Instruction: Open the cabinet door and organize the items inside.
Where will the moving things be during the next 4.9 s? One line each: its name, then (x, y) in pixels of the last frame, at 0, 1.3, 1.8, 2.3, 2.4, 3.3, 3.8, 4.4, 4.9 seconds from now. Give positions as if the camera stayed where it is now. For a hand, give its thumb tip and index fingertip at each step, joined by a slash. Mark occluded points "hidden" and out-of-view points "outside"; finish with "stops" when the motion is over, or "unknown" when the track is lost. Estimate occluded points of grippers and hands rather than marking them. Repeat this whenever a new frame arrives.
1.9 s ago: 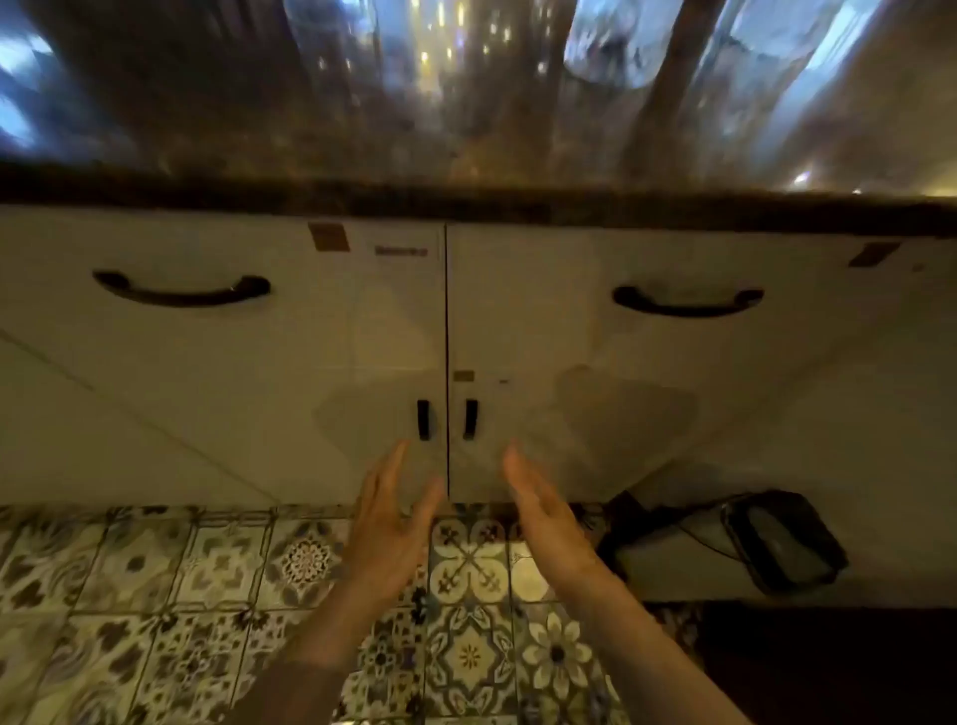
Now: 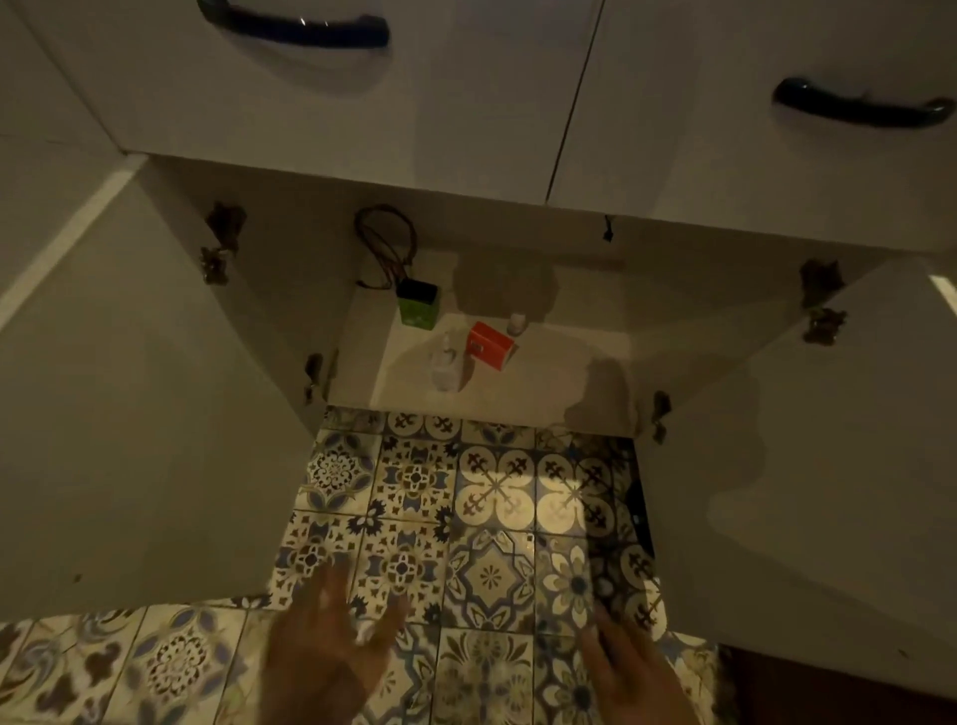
white pump bottle: (446, 366) (446, 366) (448, 357) (364, 309) (368, 303) (360, 298) stops
red box: (490, 345) (490, 345) (485, 345) (438, 351) (419, 351) (356, 331) stops
green tin with black lid: (417, 303) (417, 303) (417, 303) (417, 303) (417, 303) (417, 303) (421, 295) (398, 352) (353, 365)
small white pill bottle: (517, 323) (517, 323) (517, 323) (517, 323) (517, 323) (517, 323) (517, 323) (491, 324) (383, 342)

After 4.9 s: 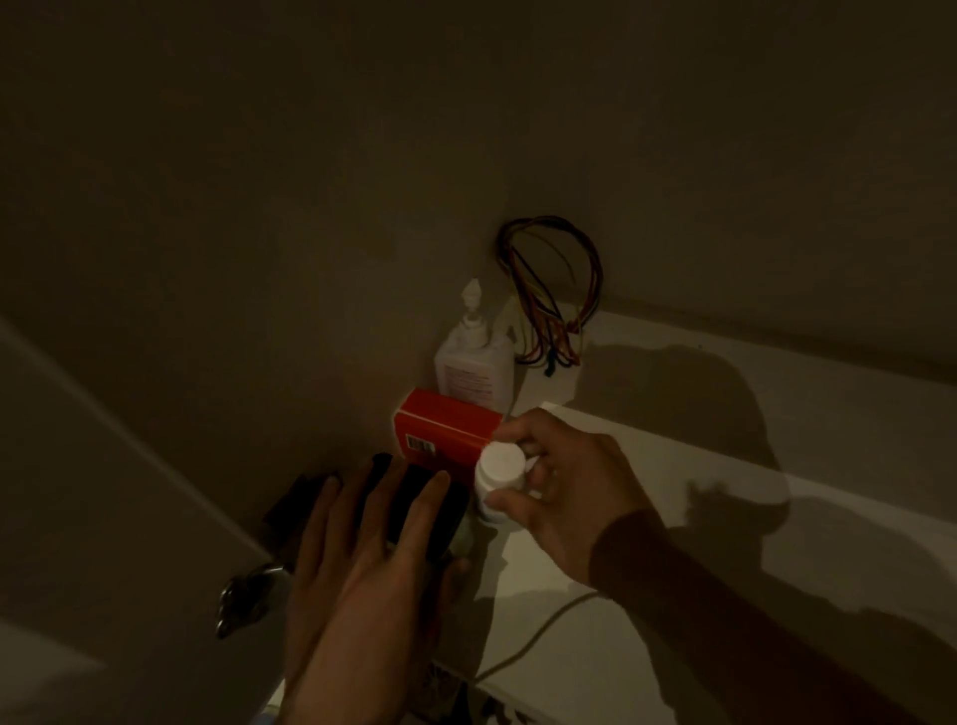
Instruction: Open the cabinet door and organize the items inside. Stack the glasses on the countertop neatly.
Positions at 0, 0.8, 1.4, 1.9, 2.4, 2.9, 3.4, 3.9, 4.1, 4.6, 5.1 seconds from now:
green tin with black lid: (411, 523) (388, 528) (387, 526) (387, 526) (387, 526) (387, 526) (387, 526) (387, 526) (387, 526) hidden hidden
small white pill bottle: (501, 478) (401, 459) (390, 455) (390, 455) (390, 455) (390, 455) (390, 455) (390, 455) hidden hidden hidden
left hand: (459, 572)/(431, 497) (422, 588)/(406, 504) (573, 553)/(532, 454) (816, 592)/(760, 455) (817, 603)/(759, 459) (825, 646)/(741, 494) outside unknown
right hand: (488, 503)/(493, 443) (414, 453)/(402, 429) (589, 452)/(604, 414) (839, 577)/(875, 513) (841, 558)/(865, 492) (822, 591)/(860, 530) outside unknown

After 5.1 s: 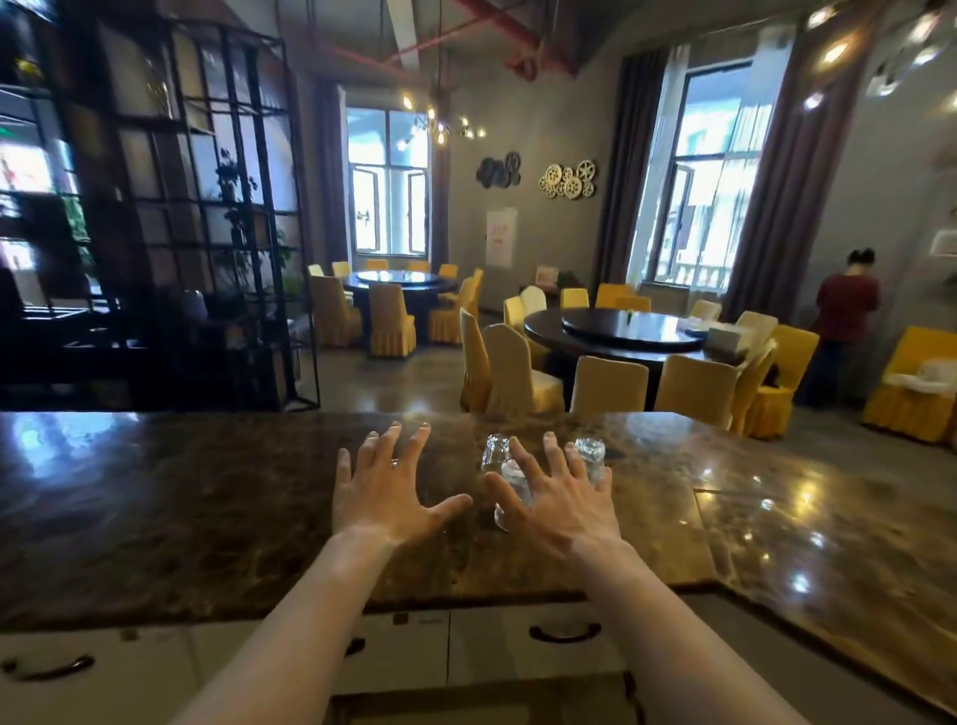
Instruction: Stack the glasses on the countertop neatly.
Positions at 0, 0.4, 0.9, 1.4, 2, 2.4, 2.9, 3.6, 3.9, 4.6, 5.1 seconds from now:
short clear glass: (399, 480) (399, 480) (399, 480) (407, 483) (439, 446) (449, 455) (457, 444) (467, 444) stops
short clear glass: (496, 451) (496, 451) (496, 451) (496, 451) (496, 451) (496, 451) (496, 451) (512, 441) (520, 417) (529, 436) (524, 423)
tall textured glass: (511, 493) (511, 493) (511, 493) (507, 497) (518, 460) (522, 477) stops
tall textured glass: (589, 460) (589, 460) (589, 460) (589, 460) (589, 460) (589, 460) (589, 460) (579, 459) (598, 455) (594, 476) (581, 479)
left hand: (468, 493)/(424, 420) (486, 511)/(441, 441) (437, 499)/(418, 451) (399, 495)/(424, 472) (455, 459)/(431, 431) (466, 481)/(437, 450) (476, 457)/(440, 432) (513, 456)/(514, 430) (530, 424)/(508, 401) (538, 459)/(525, 426) (478, 459)/(481, 422)
right hand: (493, 475)/(515, 432) (523, 489)/(533, 446) (499, 506)/(501, 458) (517, 493)/(496, 471) (499, 478)/(517, 448) (501, 495)/(516, 467) (527, 483)/(536, 437) (582, 457)/(578, 440) (573, 468)/(599, 444) (569, 495)/(593, 463) (527, 423)/(533, 389)

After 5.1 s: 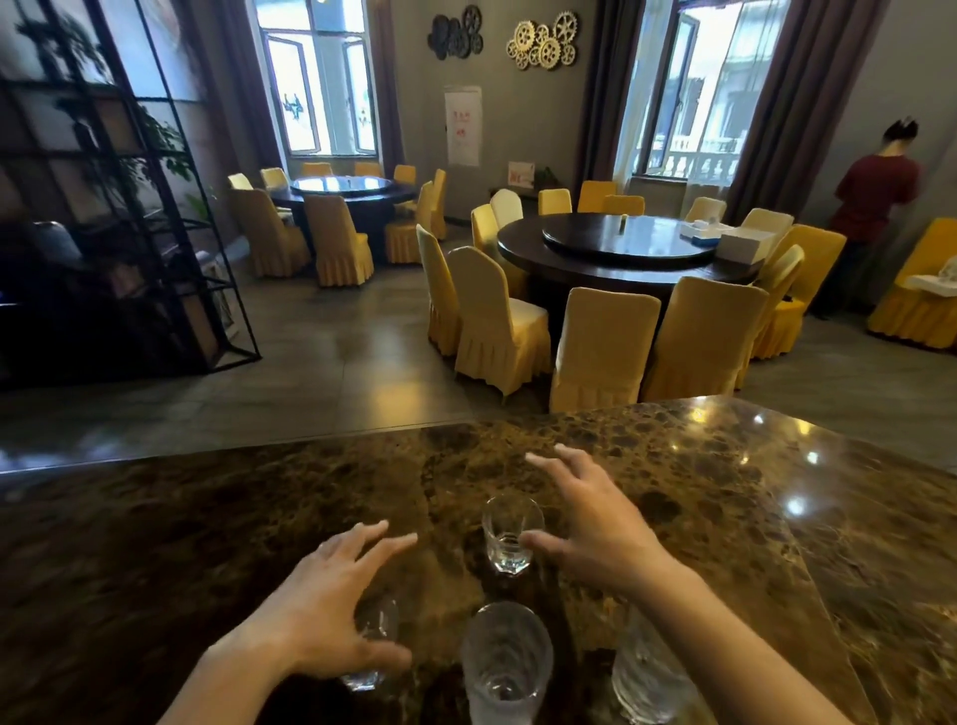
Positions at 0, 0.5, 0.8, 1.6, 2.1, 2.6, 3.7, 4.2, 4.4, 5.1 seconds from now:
short clear glass: (369, 646) (359, 647) (354, 721) outside outside outside outside outside outside outside
short clear glass: (511, 534) (500, 546) (403, 543) (338, 587) (338, 587) (338, 587) hidden (330, 601) (332, 597) (324, 599)
tall textured glass: (505, 664) (505, 664) (505, 664) (505, 664) (516, 681) (476, 579) (464, 545) stops
tall textured glass: (652, 670) (652, 670) (652, 670) (652, 670) (651, 659) (585, 708) (490, 691) (483, 707) stops
left hand: (410, 655)/(420, 529) (375, 672)/(397, 565) outside/(397, 637) outside/(396, 620) outside/(567, 605) (500, 600)/(503, 517) (447, 550)/(422, 463) outside/(347, 624) outside/(375, 645) outside/(302, 678)
right hand: (518, 535)/(525, 447) (506, 552)/(473, 504) (404, 565)/(376, 499) (394, 598)/(387, 513) (654, 690)/(600, 585) outside/(535, 611) (457, 704)/(445, 591) (364, 597)/(291, 541) (365, 604)/(295, 561) (329, 629)/(292, 551)

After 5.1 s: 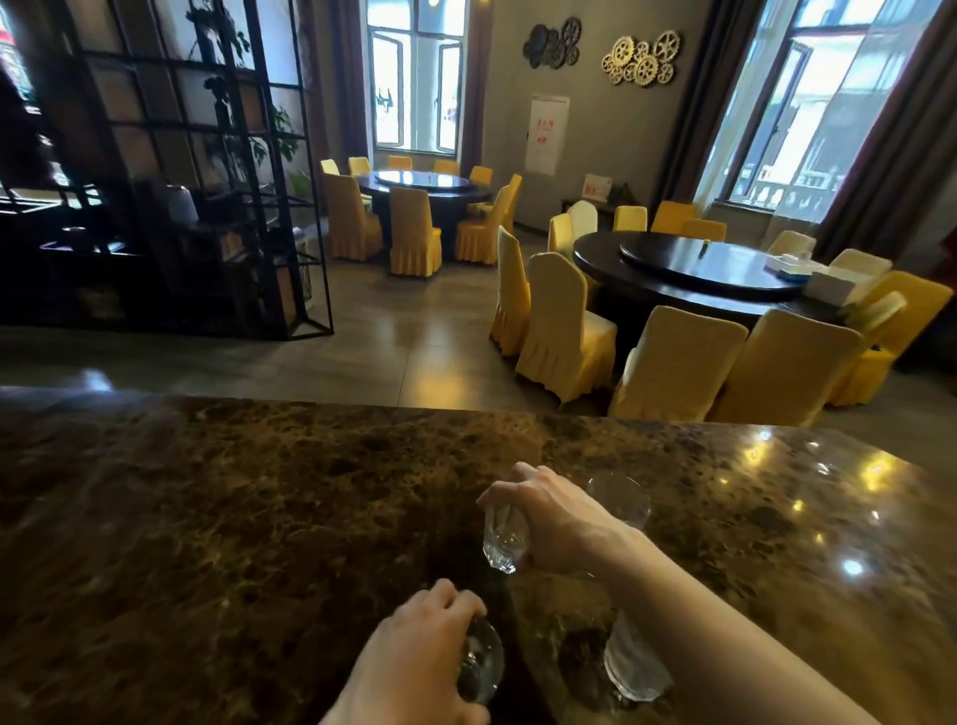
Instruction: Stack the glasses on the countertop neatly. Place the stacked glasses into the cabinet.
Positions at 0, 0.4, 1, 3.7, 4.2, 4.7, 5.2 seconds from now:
short clear glass: (474, 661) (396, 705) outside outside outside stops
short clear glass: (505, 537) outside outside outside outside stops
left hand: (496, 689)/(498, 595) outside/(414, 631) outside outside outside outside outside
right hand: (511, 562)/(479, 492) outside/(570, 634) outside outside outside outside outside

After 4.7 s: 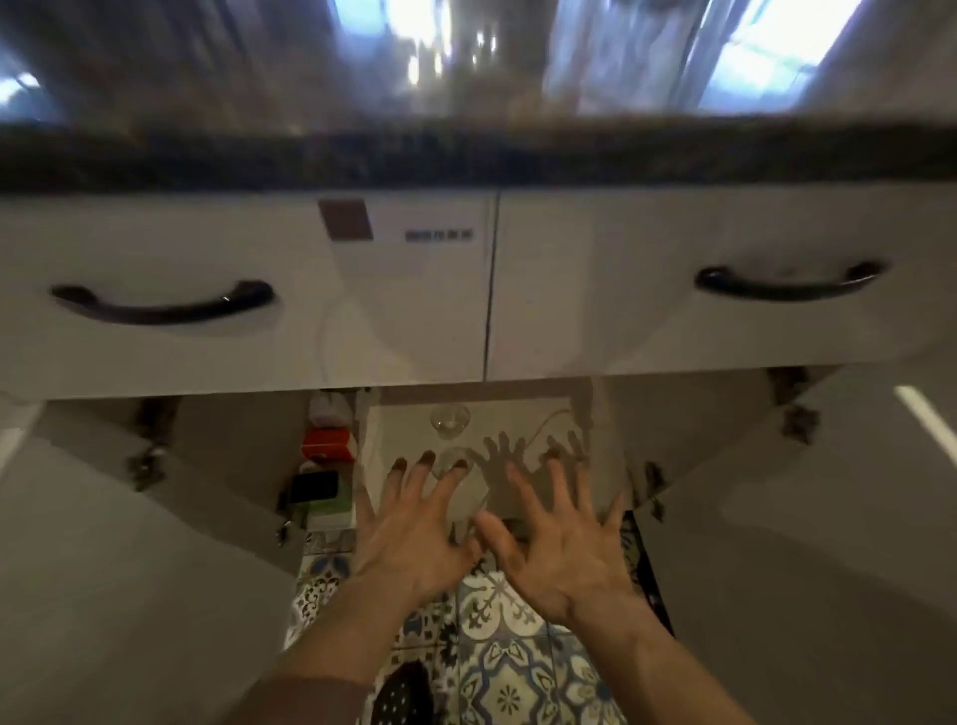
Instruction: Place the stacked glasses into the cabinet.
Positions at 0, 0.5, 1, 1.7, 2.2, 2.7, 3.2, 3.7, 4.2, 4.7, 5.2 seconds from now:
tall textured glass: outside outside outside outside outside outside outside hidden outside (480, 587) (499, 507)
tall textured glass: outside outside outside outside outside outside outside hidden outside (596, 540) (526, 453)
left hand: (482, 530)/(462, 455) outside/(529, 403) unknown

